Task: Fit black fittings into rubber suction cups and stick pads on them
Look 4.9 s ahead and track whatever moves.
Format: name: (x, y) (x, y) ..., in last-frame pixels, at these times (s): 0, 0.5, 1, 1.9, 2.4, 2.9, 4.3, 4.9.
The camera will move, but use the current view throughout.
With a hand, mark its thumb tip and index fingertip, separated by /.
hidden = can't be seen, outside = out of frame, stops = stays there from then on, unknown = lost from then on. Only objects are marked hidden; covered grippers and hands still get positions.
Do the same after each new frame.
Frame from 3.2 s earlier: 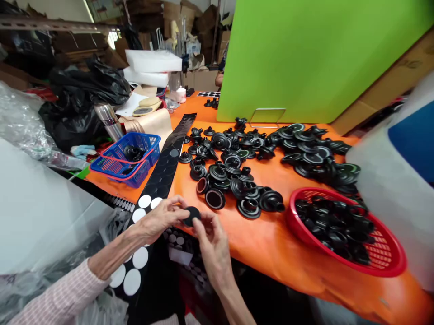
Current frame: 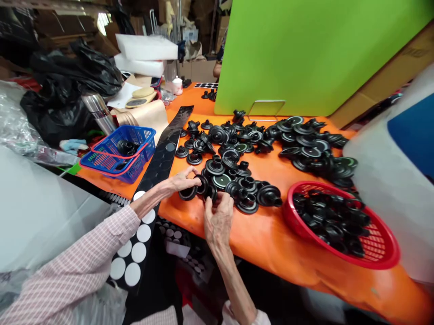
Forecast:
long black strip of round adhesive pads: (155, 176) (155, 176) (155, 176) (155, 176) (155, 176) (152, 182) (150, 189) (148, 191)
black rubber suction cup: (214, 195) (194, 184) (118, 142) hidden hidden hidden hidden hidden
black rubber suction cup: (201, 185) (187, 177) (97, 118) hidden hidden hidden hidden hidden
black rubber suction cup: hidden hidden hidden (195, 169) (199, 198) (200, 202) stops
black rubber suction cup: hidden hidden (230, 195) (220, 207) (227, 192) stops
left hand: (202, 184)/(202, 176) (191, 181)/(185, 179) (118, 125)/(110, 117) (195, 162)/(196, 167) (207, 201)/(201, 191) (136, 204)/(130, 201) (140, 209)/(139, 209) (139, 209)/(143, 204)
right hand: (212, 198)/(212, 197) (193, 186)/(203, 186) (133, 148)/(124, 142) (232, 197)/(227, 200) (316, 216)/(301, 207) (198, 224)/(191, 214) (158, 222)/(159, 212) (146, 205)/(145, 196)

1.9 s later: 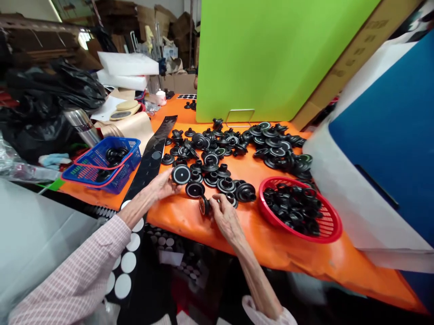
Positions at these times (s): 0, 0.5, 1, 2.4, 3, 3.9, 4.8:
long black strip of round adhesive pads: (145, 179) (145, 179) (141, 190) (139, 197) (136, 199) (141, 199) (141, 199)
black rubber suction cup: (180, 174) (186, 201) (187, 205) (187, 205) (187, 205) (187, 205) (185, 215)
black rubber suction cup: (204, 207) (210, 192) stops
round black adhesive pad: hidden hidden hidden hidden (128, 211) (156, 217) (196, 226)
left hand: (180, 167)/(181, 173) (192, 202)/(187, 195) (125, 213)/(119, 211) (129, 218)/(128, 218) (128, 217)/(132, 212) (163, 220)/(161, 219) (185, 217)/(189, 212)
right hand: (214, 197)/(210, 200) (279, 205)/(270, 199) (184, 225)/(178, 216) (147, 227)/(148, 218) (134, 213)/(134, 205) (165, 230)/(162, 220) (208, 225)/(209, 232)

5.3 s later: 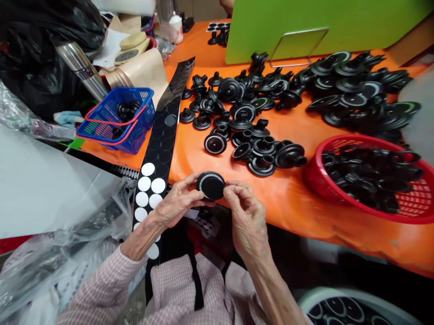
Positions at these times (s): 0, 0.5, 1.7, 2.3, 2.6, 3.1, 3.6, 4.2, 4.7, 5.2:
black rubber suction cup: (211, 186) (211, 187) (181, 160) (181, 160) (181, 160) (194, 151) (221, 142) (197, 144) stops
black rubber suction cup: (215, 144) (215, 144) (215, 144) (215, 144) (215, 144) (215, 144) (223, 131) (210, 184) stops
round black adhesive pad: (214, 187) (211, 188) hidden (181, 160) (181, 160) hidden hidden hidden hidden hidden
round black adhesive pad: hidden hidden hidden (165, 173) (175, 172) (218, 173) (247, 186) (218, 188) (212, 187) (211, 187)
left hand: (209, 194)/(213, 176) (209, 195)/(214, 176) (148, 178)/(140, 178) (155, 179)/(155, 181) (142, 174)/(137, 173) (207, 160)/(206, 159) (224, 143)/(225, 138) (212, 191)/(214, 173) (211, 195)/(215, 177) (210, 187)/(212, 177)
right hand: (227, 187)/(222, 193) (224, 187)/(221, 193) (215, 167)/(222, 158) (163, 173)/(161, 172) (181, 175)/(175, 177) (222, 174)/(219, 181) (257, 193)/(250, 188) (230, 187)/(227, 195) (224, 186)/(221, 193) (223, 187)/(222, 193)

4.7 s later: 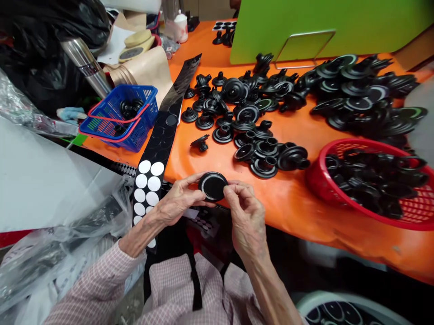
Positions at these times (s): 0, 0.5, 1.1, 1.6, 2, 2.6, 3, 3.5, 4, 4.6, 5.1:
long black strip of round adhesive pads: (156, 155) (156, 155) (156, 155) (161, 153) (165, 151) (157, 149) stops
black rubber suction cup: (213, 186) (212, 186) (205, 184) (221, 142) stops
black rubber suction cup: (244, 152) (244, 152) (244, 152) (244, 152) (244, 152) (244, 152) (244, 151) (243, 156) (229, 177) (230, 184) (229, 183)
round black adhesive pad: (214, 187) (213, 187) (203, 184) hidden hidden hidden hidden hidden hidden hidden hidden
round black adhesive pad: hidden hidden hidden hidden (155, 154) (177, 180) (258, 186) (254, 205) (246, 189) (233, 184) (231, 184)
left hand: (213, 194)/(217, 177) (212, 187)/(214, 177) (203, 184)/(204, 174) (147, 160)/(146, 165) (148, 161)/(153, 161) (179, 177)/(177, 182) (250, 157)/(244, 154) (252, 154)/(242, 151) (237, 181)/(232, 165) (234, 192)/(235, 172) (234, 184)/(236, 172)
right hand: (227, 186)/(223, 193) (225, 187)/(224, 193) (210, 183)/(213, 184) (180, 168)/(177, 164) (149, 155)/(150, 155) (181, 188)/(177, 176) (274, 189)/(266, 194) (271, 208)/(263, 206) (264, 187)/(259, 192) (248, 184)/(242, 189) (245, 185)/(243, 189)

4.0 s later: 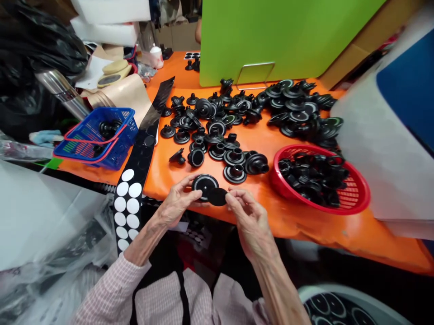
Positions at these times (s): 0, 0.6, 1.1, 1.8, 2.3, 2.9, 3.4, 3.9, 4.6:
black rubber suction cup: (205, 187) (206, 193) (205, 192) (200, 191) (198, 170) stops
round black adhesive pad: (218, 197) (207, 194) (205, 193) (199, 191) (200, 170) stops
round black adhesive pad: hidden hidden hidden hidden hidden hidden (146, 181) (190, 192) (249, 206)
left hand: (207, 191)/(204, 177) (206, 201)/(207, 182) (205, 194)/(208, 182) (200, 191)/(202, 183) (161, 172)/(155, 163) (127, 182)/(133, 179) (124, 185)/(130, 184) (191, 191)/(191, 191) (230, 167)/(226, 168)
right hand: (228, 194)/(227, 199) (216, 192)/(214, 197) (215, 193)/(214, 198) (207, 193)/(202, 195) (236, 181)/(243, 167) (137, 188)/(138, 178) (151, 183)/(147, 188) (195, 202)/(196, 198) (256, 210)/(257, 203)

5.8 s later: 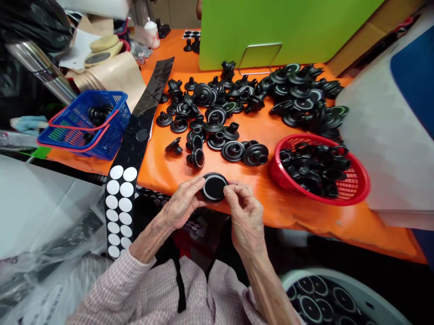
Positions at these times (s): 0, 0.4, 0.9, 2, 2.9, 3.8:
black rubber suction cup: (214, 187) (212, 186) (209, 188) (193, 169) (194, 176) (181, 151)
left hand: (209, 179)/(218, 178) (214, 184)/(218, 178) (201, 174)/(204, 169) (195, 177)/(195, 165) (198, 184)/(195, 172) (117, 171)/(100, 167)
right hand: (227, 186)/(223, 191) (223, 186)/(221, 192) (219, 182)/(220, 187) (204, 175)/(203, 161) (203, 178)/(198, 172) (216, 160)/(224, 149)

